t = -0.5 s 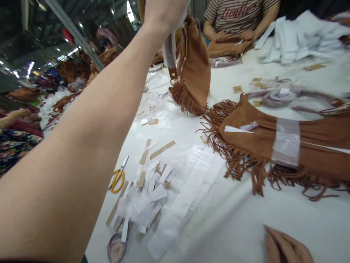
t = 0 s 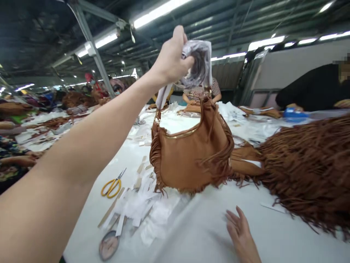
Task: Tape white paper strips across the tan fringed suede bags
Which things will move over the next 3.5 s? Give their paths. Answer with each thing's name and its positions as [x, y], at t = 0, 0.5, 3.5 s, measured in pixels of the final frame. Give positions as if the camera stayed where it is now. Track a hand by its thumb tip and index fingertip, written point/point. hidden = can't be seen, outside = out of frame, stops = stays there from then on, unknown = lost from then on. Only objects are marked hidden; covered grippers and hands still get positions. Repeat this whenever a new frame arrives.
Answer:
tan fringed suede bag: [190, 157] hidden outside

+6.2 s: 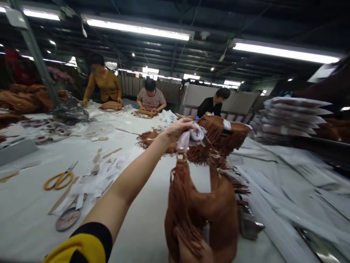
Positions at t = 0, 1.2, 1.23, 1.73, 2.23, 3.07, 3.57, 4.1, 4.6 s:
tan fringed suede bag: [201, 219] [166, 218] [166, 218] [169, 211] [166, 204] [163, 196] stops
left hand: [195, 126]/[194, 122] [163, 158]/[162, 155] [164, 158]/[163, 155] [167, 156]/[166, 153] [157, 163]/[155, 156] [141, 186]/[138, 176] [160, 239]/[163, 228] [160, 233]/[158, 236] [143, 244]/[143, 250]

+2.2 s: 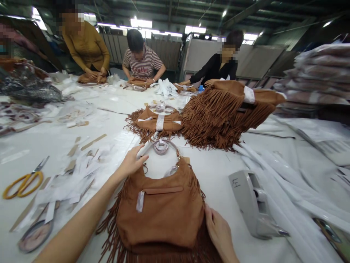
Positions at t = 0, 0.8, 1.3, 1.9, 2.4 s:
tan fringed suede bag: [160, 210] [157, 197] [155, 200] [157, 197] [157, 196]
left hand: [147, 157]/[145, 146] [126, 190]/[122, 176] [151, 257]/[157, 239] [152, 248]/[151, 248] [131, 262]/outside
right hand: [206, 206]/[203, 214] [196, 191]/[193, 198] [180, 258]/[176, 244] [161, 245]/[164, 239] [177, 245]/[174, 236]

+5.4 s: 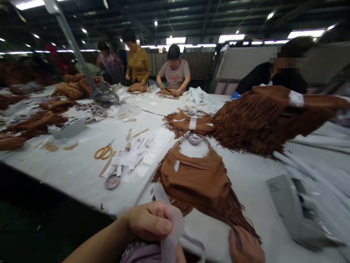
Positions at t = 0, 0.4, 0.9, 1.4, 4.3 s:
tan fringed suede bag: [196, 179] [193, 180] [193, 182] [193, 181] [193, 187]
white paper strip: [172, 230] outside [193, 250] [198, 250] [193, 236]
left hand: [167, 222]/[168, 233] [202, 225]/[198, 228] [189, 224]/[193, 224] [200, 254]/[199, 228] [190, 212]/[190, 204]
right hand: [233, 236]/[233, 228] [235, 237]/[235, 230] [235, 239]/[235, 232] [202, 196]/[202, 191] [195, 150]/[197, 153]

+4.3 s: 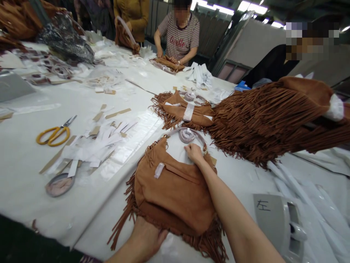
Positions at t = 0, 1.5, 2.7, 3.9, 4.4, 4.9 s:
tan fringed suede bag: [174, 194] [175, 193] [176, 193] [175, 200] [182, 209] [183, 205]
left hand: [164, 228]/[166, 217] [155, 246]/[156, 226] [120, 241]/[121, 217] [211, 216]/[207, 208] [218, 214]/[200, 206] [212, 197]/[199, 206]
right hand: [185, 147]/[186, 150] [175, 234]/[203, 229] outside/[219, 243] [218, 231]/[213, 220] [222, 217]/[212, 219] [216, 208]/[209, 215]

